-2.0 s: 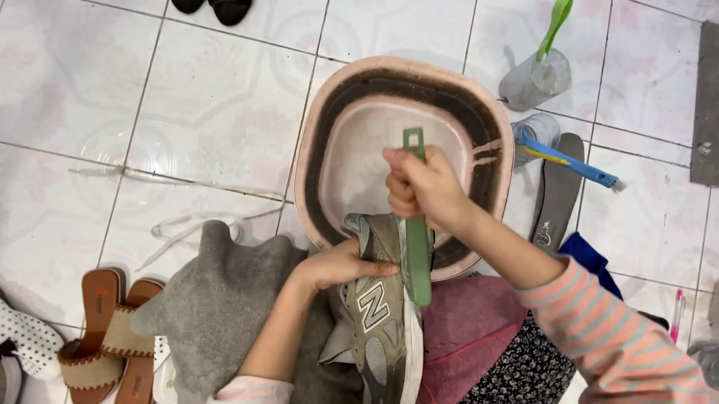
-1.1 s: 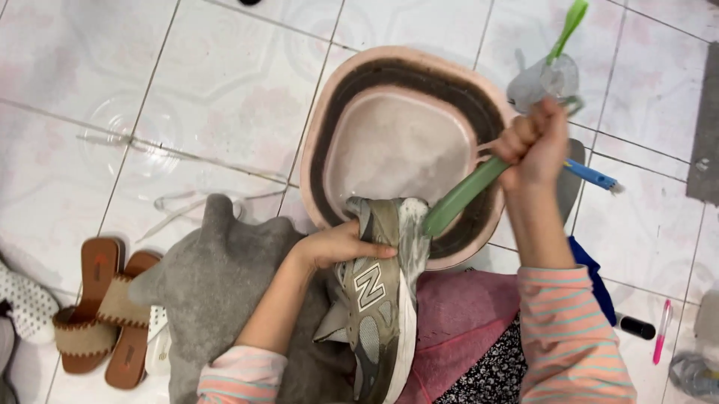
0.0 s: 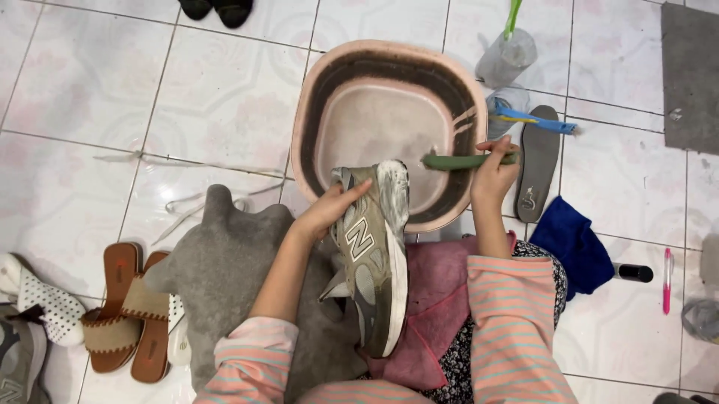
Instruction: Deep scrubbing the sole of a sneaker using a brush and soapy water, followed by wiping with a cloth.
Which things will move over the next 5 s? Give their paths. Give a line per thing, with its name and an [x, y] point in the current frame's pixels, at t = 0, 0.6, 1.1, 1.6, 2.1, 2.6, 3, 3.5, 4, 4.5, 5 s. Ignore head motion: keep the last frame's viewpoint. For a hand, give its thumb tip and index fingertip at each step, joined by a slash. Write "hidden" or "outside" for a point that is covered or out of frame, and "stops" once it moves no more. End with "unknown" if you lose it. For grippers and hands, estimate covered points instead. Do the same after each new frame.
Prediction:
grey New Balance sneaker: [372, 252] [372, 249] [367, 248] [368, 227] [369, 229] [370, 231] [368, 236] [371, 234] [371, 234] [370, 238] [370, 240]
dark green long-handled scrub brush: [470, 160] [456, 170] [510, 164] [462, 147] [469, 145] [458, 171] [471, 147] [461, 154] [470, 131] [463, 153] [475, 146]
right hand: [510, 135]/[479, 150] [465, 157]/[460, 164] [559, 141]/[533, 159] [485, 110]/[475, 138] [499, 114]/[487, 142] [479, 126]/[471, 155] [491, 115]/[482, 143] [480, 112]/[472, 137] [489, 101]/[475, 126] [485, 114]/[475, 140] [500, 115]/[487, 140]

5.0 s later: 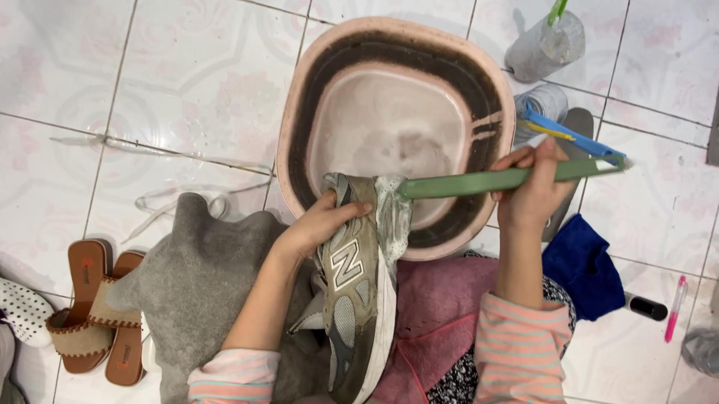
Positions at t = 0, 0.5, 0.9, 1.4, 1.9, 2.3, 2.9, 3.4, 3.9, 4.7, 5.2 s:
grey New Balance sneaker: [359, 278] [358, 277] [357, 269] [357, 274] [358, 277] [359, 277] [356, 281] [357, 269] [366, 249] [324, 213] [332, 211]
dark green long-handled scrub brush: [508, 178] [467, 209] [497, 168] [471, 207] [507, 176] [516, 169] [515, 172] [438, 178] [463, 200] [499, 222] [500, 222]
left hand: [371, 208]/[358, 206] [375, 211]/[364, 206] [366, 205]/[361, 198] [367, 209]/[361, 204] [369, 212]/[367, 209] [369, 210]/[371, 208] [366, 208]/[358, 200] [357, 194]/[346, 186] [330, 194]/[330, 183] [317, 213]/[288, 186] [299, 198]/[291, 183]
right hand: [551, 144]/[525, 173] [483, 161]/[475, 195] [518, 135]/[502, 171] [506, 149]/[489, 185] [533, 142]/[514, 174] [544, 133]/[524, 162] [555, 143]/[534, 166] [444, 176]/[442, 177] [477, 201]/[473, 198] [538, 226]/[521, 230] [546, 228]/[517, 217]

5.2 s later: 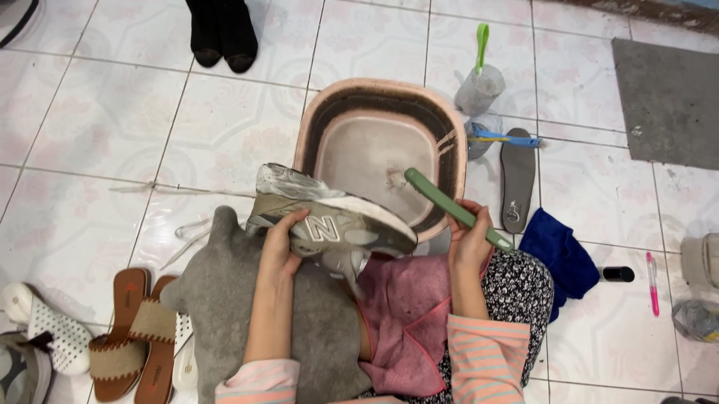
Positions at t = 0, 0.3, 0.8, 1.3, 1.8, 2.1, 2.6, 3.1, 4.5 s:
grey New Balance sneaker: [331, 222] [337, 210] [334, 221] [334, 217] [332, 215] [333, 214] [334, 212] [335, 216] [353, 207]
dark green long-handled scrub brush: [456, 209] [453, 210] [451, 230] [464, 229] [467, 225] [403, 203] [425, 207] [454, 220] [504, 220]
left hand: [306, 208]/[299, 208] [330, 190]/[312, 207] [318, 200]/[298, 213] [322, 207]/[302, 210] [322, 206]/[301, 206] [325, 207]/[305, 207] [322, 205]/[306, 210] [322, 211]/[311, 211] [338, 195]/[320, 194]
right hand: [488, 205]/[467, 202] [470, 200]/[462, 210] [466, 207]/[452, 220] [472, 202]/[450, 220] [476, 195]/[454, 212] [419, 178]/[407, 195] [436, 187]/[418, 203] [463, 194]/[443, 210] [527, 222]/[506, 208]

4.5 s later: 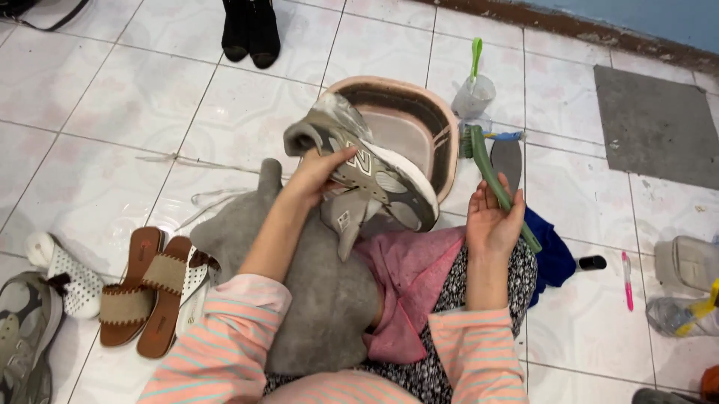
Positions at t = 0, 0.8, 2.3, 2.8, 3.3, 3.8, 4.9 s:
grey New Balance sneaker: [365, 168] [360, 202] [370, 220] [372, 213] [371, 218] [368, 220] [334, 172]
dark green long-handled scrub brush: [499, 189] [474, 171] [440, 135] [432, 150] [454, 138] [444, 172] [477, 172]
left hand: [354, 151]/[335, 157] [366, 160]/[346, 173] [376, 196]/[369, 200] [374, 194]/[371, 195] [375, 191]/[369, 191] [369, 192]/[367, 190] [319, 183]/[310, 169]
right hand: [518, 189]/[501, 178] [494, 160]/[478, 167] [436, 113]/[441, 138] [437, 118]/[438, 140] [446, 123]/[446, 146] [449, 145]/[448, 173] [491, 182]/[487, 174]

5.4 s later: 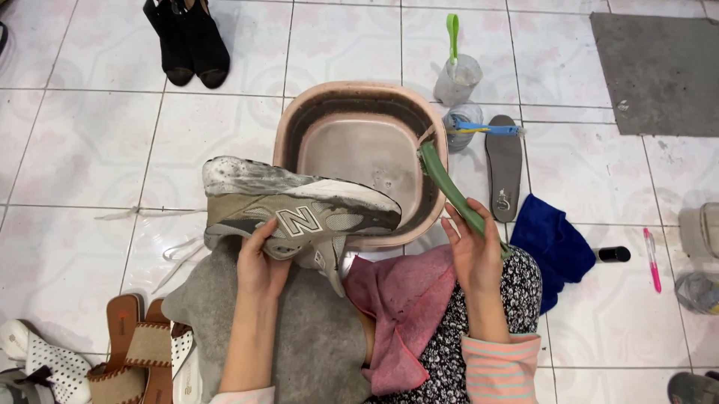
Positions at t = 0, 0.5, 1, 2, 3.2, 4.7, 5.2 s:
grey New Balance sneaker: [300, 211] [330, 240] [334, 242] [361, 255] [354, 270] [362, 284] [367, 285]
dark green long-handled scrub brush: [462, 202] [439, 211] [408, 194] [398, 193] [430, 171] [396, 170] [414, 153]
left hand: [271, 227]/[269, 209] [289, 233]/[298, 229] [301, 235]/[300, 234] [320, 227]/[321, 229] [346, 209]/[345, 226] [354, 217]/[355, 232] [356, 221]/[358, 231]
right hand: [489, 219]/[470, 201] [462, 219]/[448, 214] [423, 200]/[414, 193] [410, 203]/[404, 191] [408, 177]/[441, 173] [369, 176]/[395, 159] [383, 159]/[408, 154]

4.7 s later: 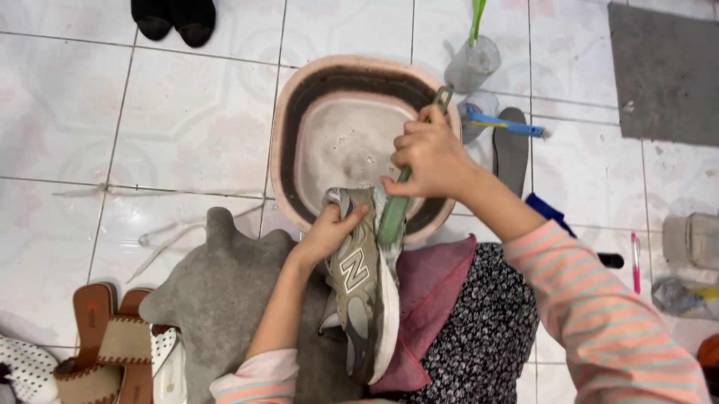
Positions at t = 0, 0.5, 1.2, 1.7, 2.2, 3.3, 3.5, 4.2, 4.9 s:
grey New Balance sneaker: [364, 281] [367, 281] [364, 281] [364, 284] [363, 279] [364, 259] [361, 257] [332, 240] [320, 290]
dark green long-handled scrub brush: [412, 166] [433, 150] [436, 184] [451, 175] [436, 200] [440, 172] [439, 217] [433, 296] [391, 288]
left hand: [360, 210]/[358, 226] [361, 215]/[360, 225] [362, 215]/[360, 229] [365, 218]/[363, 226] [357, 211]/[357, 210] [341, 199]/[344, 207] [339, 195]/[343, 203] [281, 241]/[304, 226] [332, 334]/[349, 318]
right hand: [383, 170]/[412, 154] [399, 153]/[426, 150] [406, 183]/[429, 181] [420, 173]/[440, 177] [411, 189]/[430, 192] [403, 175]/[425, 176] [410, 213]/[433, 215] [410, 287]/[419, 266] [355, 288]/[372, 276]

